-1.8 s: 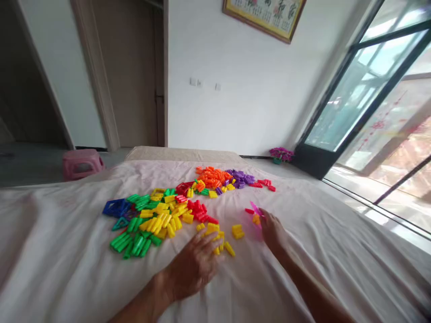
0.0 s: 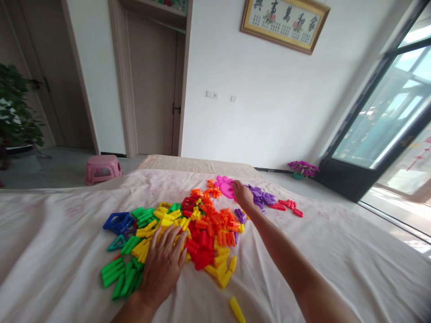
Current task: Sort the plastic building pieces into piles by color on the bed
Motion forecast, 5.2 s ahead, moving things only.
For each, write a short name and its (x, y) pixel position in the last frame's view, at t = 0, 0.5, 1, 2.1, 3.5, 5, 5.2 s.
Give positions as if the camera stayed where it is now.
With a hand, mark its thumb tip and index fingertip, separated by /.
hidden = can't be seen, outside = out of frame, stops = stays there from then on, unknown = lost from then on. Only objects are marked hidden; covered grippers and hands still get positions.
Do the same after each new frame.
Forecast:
pink paw-shaped plastic scoop: (226, 187) (236, 180) (217, 180) (189, 185) (223, 213) (240, 246) (225, 243)
pile of colorful plastic building pieces: (183, 232) (183, 230) (181, 233) (177, 235) (174, 237) (167, 245) (166, 246)
left hand: (184, 246)/(188, 233) (181, 248)/(188, 237) (181, 249)/(188, 238) (201, 269)/(199, 256) (138, 224)/(145, 216) (190, 288)/(201, 257) (186, 276)/(197, 253)
right hand: (233, 185)/(232, 185) (243, 183)/(240, 180) (224, 184)/(222, 184) (199, 188)/(196, 190) (228, 220)/(229, 225) (245, 248)/(250, 257) (230, 247)/(235, 255)

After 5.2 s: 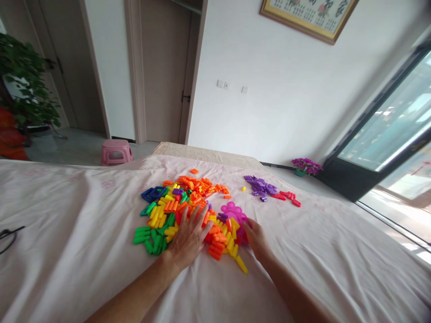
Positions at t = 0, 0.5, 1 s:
pink paw-shaped plastic scoop: (234, 219) (213, 198) (210, 174)
left hand: (204, 238)/(212, 223) (191, 212)/(202, 202) (191, 205)/(196, 197)
right hand: (239, 222)/(242, 228) (213, 207)/(214, 210) (219, 178)/(216, 175)

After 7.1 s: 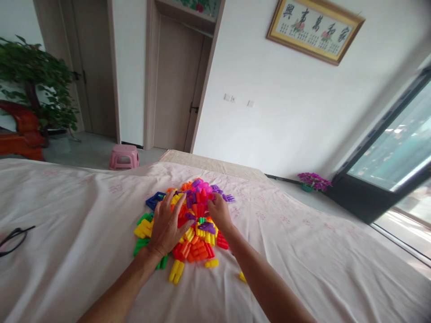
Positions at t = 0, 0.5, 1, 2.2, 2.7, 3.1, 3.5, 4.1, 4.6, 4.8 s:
pink paw-shaped plastic scoop: (203, 191) (234, 191) (227, 191) hidden (207, 179) (195, 185) (194, 182) (211, 184) (234, 217) (218, 206)
left hand: (189, 219)/(184, 196) (175, 209)/(172, 197) (162, 207)/(161, 197) (161, 205)/(159, 192) (162, 207)/(162, 196) (166, 208)/(165, 196) (170, 206)/(168, 196) (173, 208)/(172, 194) (164, 245)/(157, 213) (174, 242)/(166, 211)
right hand: (206, 202)/(206, 200) (239, 198)/(239, 195) (229, 194)/(230, 194) unknown

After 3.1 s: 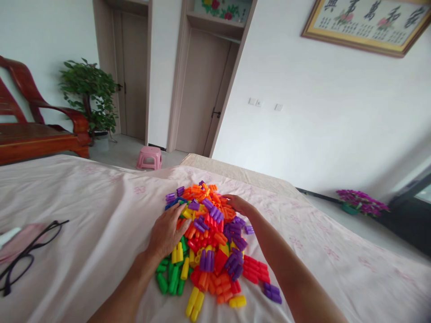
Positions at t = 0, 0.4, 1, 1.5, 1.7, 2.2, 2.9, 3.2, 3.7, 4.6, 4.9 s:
pink paw-shaped plastic scoop: (217, 195) (216, 192) (236, 197) (262, 240) (243, 224) (227, 206) (255, 217) (280, 259) (246, 242) (267, 229) (239, 212)
pile of colorful plastic building pieces: (204, 240) (206, 236) (208, 242) (205, 240) (205, 240) (210, 245) (213, 253) (210, 251) (216, 246) (211, 251) (210, 248)
left hand: (186, 219)/(185, 205) (190, 218)/(188, 205) (194, 221)/(193, 204) (181, 263)/(177, 223) (192, 262)/(186, 223) (216, 245)/(207, 213) (207, 269)/(207, 230) outside/(204, 265) (210, 272)/(218, 245) (188, 208)/(181, 197) (191, 213)/(185, 200)
right hand: (224, 204)/(221, 198) (234, 204)/(228, 198) (252, 208)/(248, 195) (274, 254)/(271, 243) (256, 248)/(252, 236) (238, 228)/(235, 218) (267, 229)/(266, 220) (295, 276)/(292, 263) (252, 264)/(250, 254) (275, 239)/(273, 232) (246, 228)/(244, 220)

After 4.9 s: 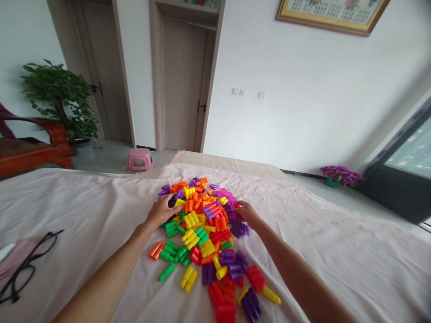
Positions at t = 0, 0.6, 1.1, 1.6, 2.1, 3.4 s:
pink paw-shaped plastic scoop: (227, 199) (215, 194) (233, 195) (247, 232) (230, 224) (250, 254)
pile of colorful plastic building pieces: (203, 233) (204, 236) (203, 242) (204, 236) (205, 237) (193, 229)
right hand: (234, 211)/(232, 205) (222, 205)/(221, 198) (243, 207)/(241, 197) (260, 242)/(257, 232) (231, 229)/(230, 223) (264, 267)/(258, 254)

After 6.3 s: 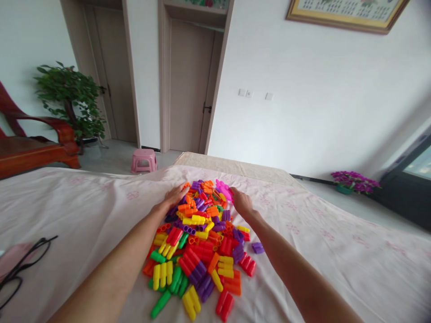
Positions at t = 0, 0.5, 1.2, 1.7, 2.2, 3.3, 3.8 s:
pink paw-shaped plastic scoop: (224, 190) (244, 198) (250, 237) (226, 219) (235, 191) (201, 197) (221, 180)
pile of colorful plastic building pieces: (198, 236) (197, 238) (202, 241) (199, 238) (192, 239) (175, 253) (174, 251)
left hand: (188, 191)/(186, 186) (183, 204)/(189, 193) (188, 276)/(188, 234) (185, 254)/(185, 227) (163, 205)/(166, 202) (140, 199)/(148, 202) (137, 203)/(146, 200)
right hand: (234, 196)/(230, 191) (256, 209)/(254, 200) (256, 252)/(257, 244) (230, 240)/(229, 234) (246, 198)/(243, 195) (215, 203)/(211, 198) (229, 186)/(226, 180)

